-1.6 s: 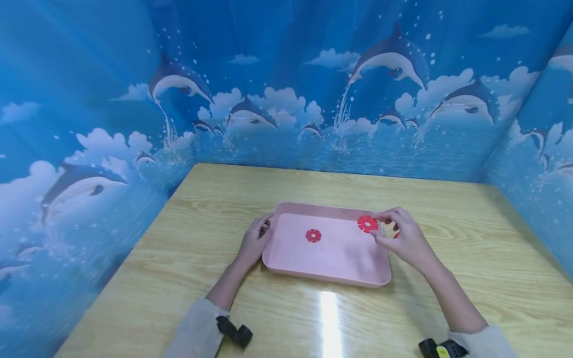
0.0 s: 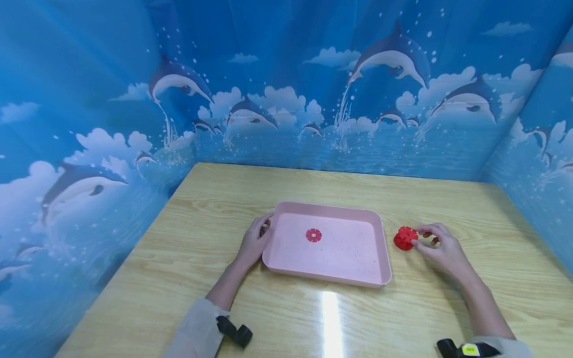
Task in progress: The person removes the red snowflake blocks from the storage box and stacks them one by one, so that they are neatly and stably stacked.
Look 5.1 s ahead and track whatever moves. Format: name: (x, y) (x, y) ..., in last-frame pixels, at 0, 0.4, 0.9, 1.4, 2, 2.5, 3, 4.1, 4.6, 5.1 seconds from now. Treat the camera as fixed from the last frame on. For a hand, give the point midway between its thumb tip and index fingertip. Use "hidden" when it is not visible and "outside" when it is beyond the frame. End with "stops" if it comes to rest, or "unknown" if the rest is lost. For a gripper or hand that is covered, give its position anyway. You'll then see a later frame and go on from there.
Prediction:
right hand: (414, 236) (414, 239) (413, 240) (413, 239) (412, 240) (412, 240) (412, 238) (342, 229) (318, 233) (317, 234)

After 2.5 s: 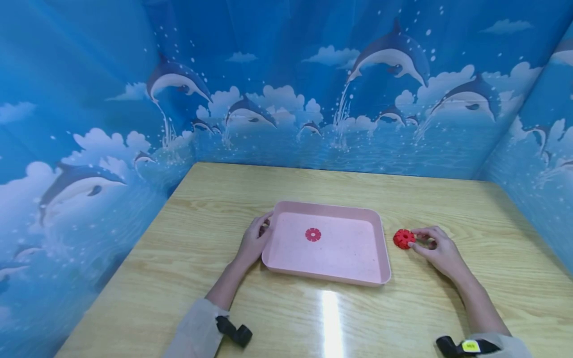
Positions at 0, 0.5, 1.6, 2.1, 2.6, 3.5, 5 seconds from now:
red snowflake block: (312, 235) (312, 235) (312, 235) (312, 235) (313, 234) (315, 234) (371, 228)
right hand: (412, 239) (412, 237) (341, 228) (317, 232) (317, 234) (318, 235) (378, 230)

